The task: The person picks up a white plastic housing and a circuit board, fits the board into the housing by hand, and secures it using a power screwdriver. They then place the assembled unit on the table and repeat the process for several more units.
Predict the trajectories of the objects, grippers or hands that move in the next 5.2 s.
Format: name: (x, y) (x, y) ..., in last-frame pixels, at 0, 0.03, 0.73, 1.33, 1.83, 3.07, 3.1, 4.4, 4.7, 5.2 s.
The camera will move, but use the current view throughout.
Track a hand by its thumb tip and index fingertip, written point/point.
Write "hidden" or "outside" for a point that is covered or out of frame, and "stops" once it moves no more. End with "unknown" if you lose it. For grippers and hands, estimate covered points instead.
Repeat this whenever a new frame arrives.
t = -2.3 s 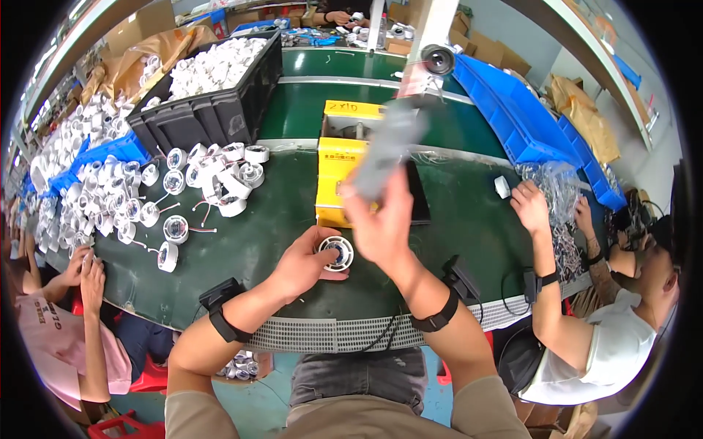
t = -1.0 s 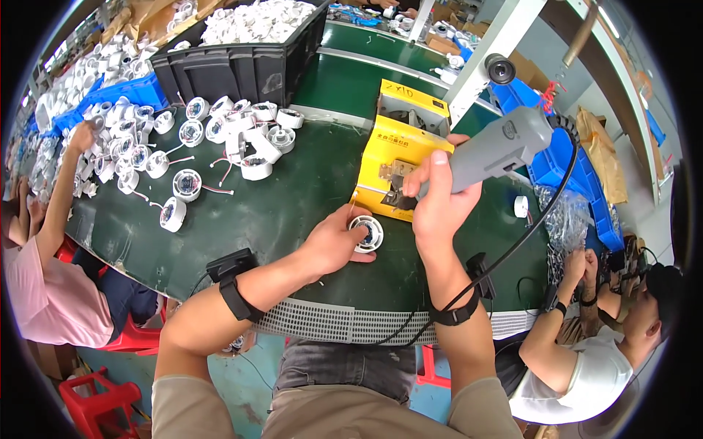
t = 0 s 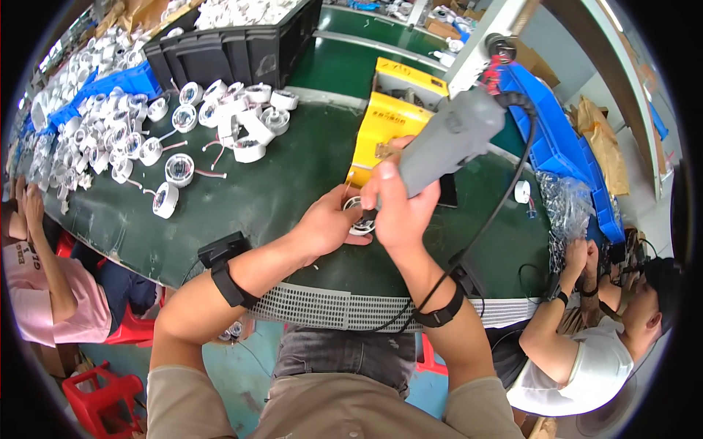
grey power screwdriver: (439, 148) (439, 149) (406, 136) (406, 136) (406, 136) (406, 136) (406, 136) (483, 131) (476, 117) (469, 112)
white round housing with circuit board: (358, 216) (360, 215) (205, 170) stops
white round housing with circuit board: (523, 192) (523, 192) (514, 185) (366, 223) (359, 237) (374, 223) (376, 224) (366, 230) (361, 232) (358, 226)
left hand: (362, 207)/(367, 202) (361, 207)/(366, 202) (338, 211)/(319, 214) (378, 234)/(382, 198) (359, 204)/(374, 218) (363, 210)/(378, 193) (364, 213)/(380, 192) (371, 232)/(381, 215) (365, 229)/(368, 216) (363, 224)/(372, 215)
right hand: (394, 160)/(402, 143) (388, 163)/(396, 144) (501, 187)/(514, 182) (400, 223)/(407, 183) (390, 229)/(390, 236) (394, 235)/(388, 220) (392, 235)/(385, 220) (430, 147)/(461, 106) (439, 110)/(449, 91) (428, 111)/(437, 98)

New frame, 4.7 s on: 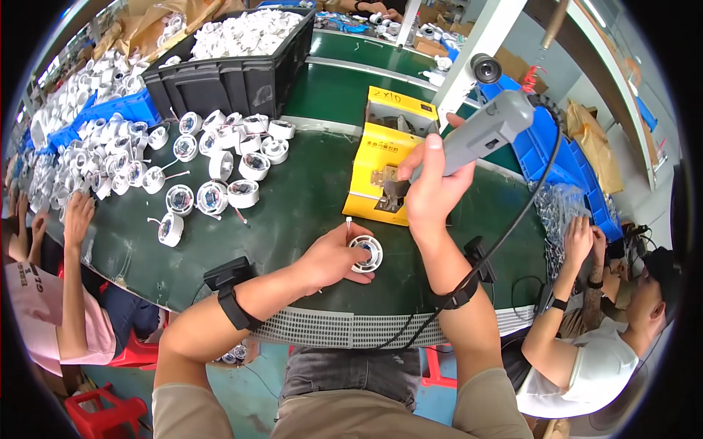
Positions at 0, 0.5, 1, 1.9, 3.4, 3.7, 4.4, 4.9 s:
grey power screwdriver: (470, 143) (464, 137) (461, 194) (392, 159) stops
white round housing with circuit board: (365, 254) (362, 247) (362, 247) hidden (282, 175) stops
white round housing with circuit board: hidden (505, 209) (505, 209) (505, 209) (373, 253) (378, 251) (385, 249) (391, 250)
left hand: (368, 251)/(370, 239) (366, 247)/(375, 237) (367, 243)/(374, 236) (253, 152)/(221, 124) (362, 223)/(386, 234) (367, 228)/(386, 226) (378, 246)/(398, 222) (388, 258)/(394, 225)
right hand: (435, 135)/(445, 116) (425, 137)/(433, 123) (411, 199)/(421, 173) (489, 196)/(512, 190) (386, 262)/(398, 269) (403, 255)/(411, 244) (391, 259)/(398, 247) (395, 251)/(406, 233)

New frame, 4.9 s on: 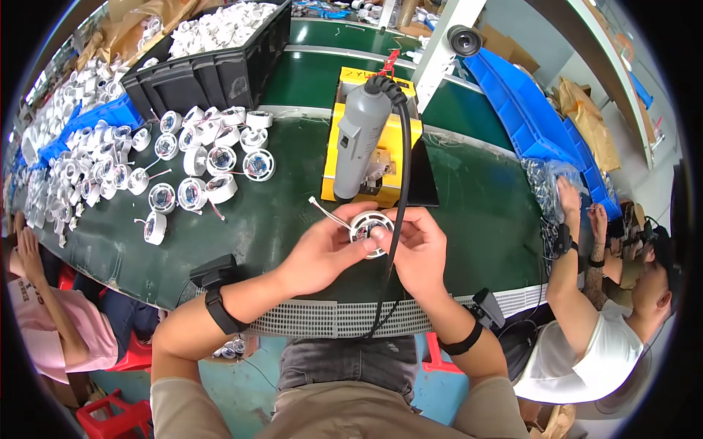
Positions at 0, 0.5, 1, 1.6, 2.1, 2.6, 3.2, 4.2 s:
grey power screwdriver: (359, 139) (359, 139) (359, 139) (359, 139) (359, 139) (358, 129) (446, 105) (434, 151)
white round housing with circuit board: (371, 234) (361, 226) (357, 222) (360, 225) (358, 230) (344, 237) (340, 230) (341, 226)
left hand: (368, 242)/(374, 207) (355, 236)/(361, 203) (353, 234)/(360, 200) (357, 239)/(363, 203) (357, 238)/(362, 208) (347, 233)/(353, 221) (340, 223)/(342, 215) (340, 220)/(341, 214)
right hand: (376, 234)/(387, 215) (391, 238)/(398, 219) (387, 265)/(392, 234) (381, 253)/(394, 224) (376, 240)/(386, 223) (321, 175)/(352, 131) (414, 96)/(410, 89) (398, 152)/(391, 134)

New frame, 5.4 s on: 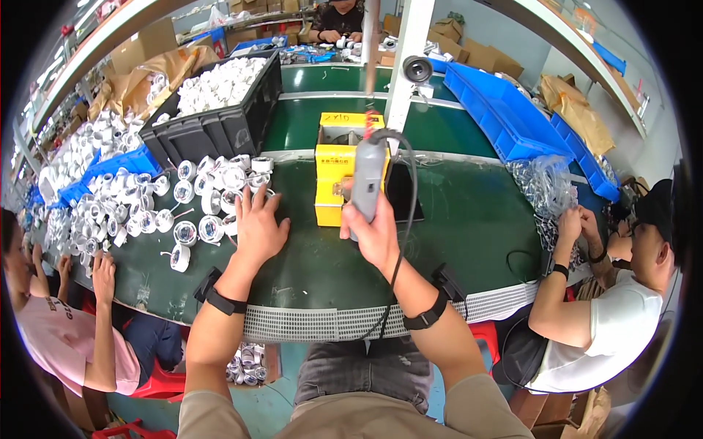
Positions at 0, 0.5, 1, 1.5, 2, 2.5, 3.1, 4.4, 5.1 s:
grey power screwdriver: (367, 184) (327, 176) (342, 177) (347, 172) stops
white round housing with circuit board: hidden hidden (504, 187) (478, 184) (417, 201) (356, 253) (332, 250) (345, 250) (354, 251)
left hand: (281, 222)/(277, 195) (214, 203)/(205, 188) (269, 205)/(271, 193) (301, 229)/(283, 239) (340, 273)/(338, 273) (351, 245)/(360, 241) (315, 221)/(338, 236) (330, 231)/(351, 237) (351, 249)/(358, 218)
right hand: (344, 205)/(348, 185) (313, 209)/(333, 179) (336, 200)/(354, 169) (479, 169)/(504, 169) (409, 195)/(419, 187) (368, 242)/(365, 235) (358, 255)/(350, 241) (356, 257)/(362, 234) (356, 255)/(368, 240)

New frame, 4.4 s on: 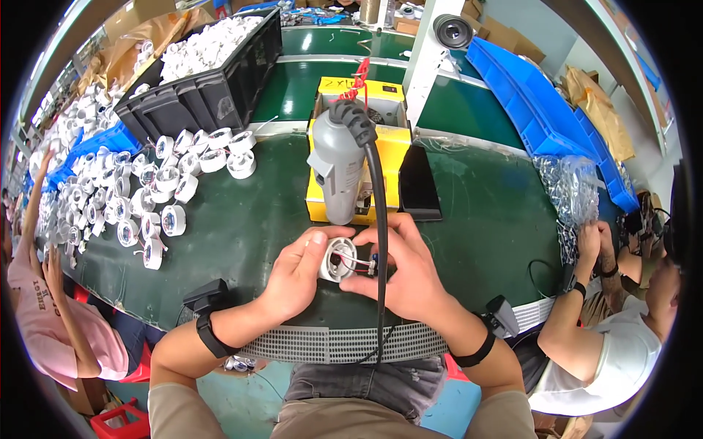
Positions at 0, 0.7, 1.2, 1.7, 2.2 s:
grey power screwdriver: (338, 162) (338, 162) (338, 162) (435, 124) (429, 117)
white round housing with circuit board: (338, 259) (350, 265) (355, 262) (354, 262) (347, 254)
left hand: (320, 234)/(348, 238) (346, 266)/(358, 219) (359, 257)/(366, 235) (358, 266)/(360, 244) (349, 249)/(358, 235)
right hand: (352, 269)/(362, 241) (352, 269)/(370, 253) (373, 216)/(386, 192) (403, 127)/(419, 92) (402, 116)/(411, 97)

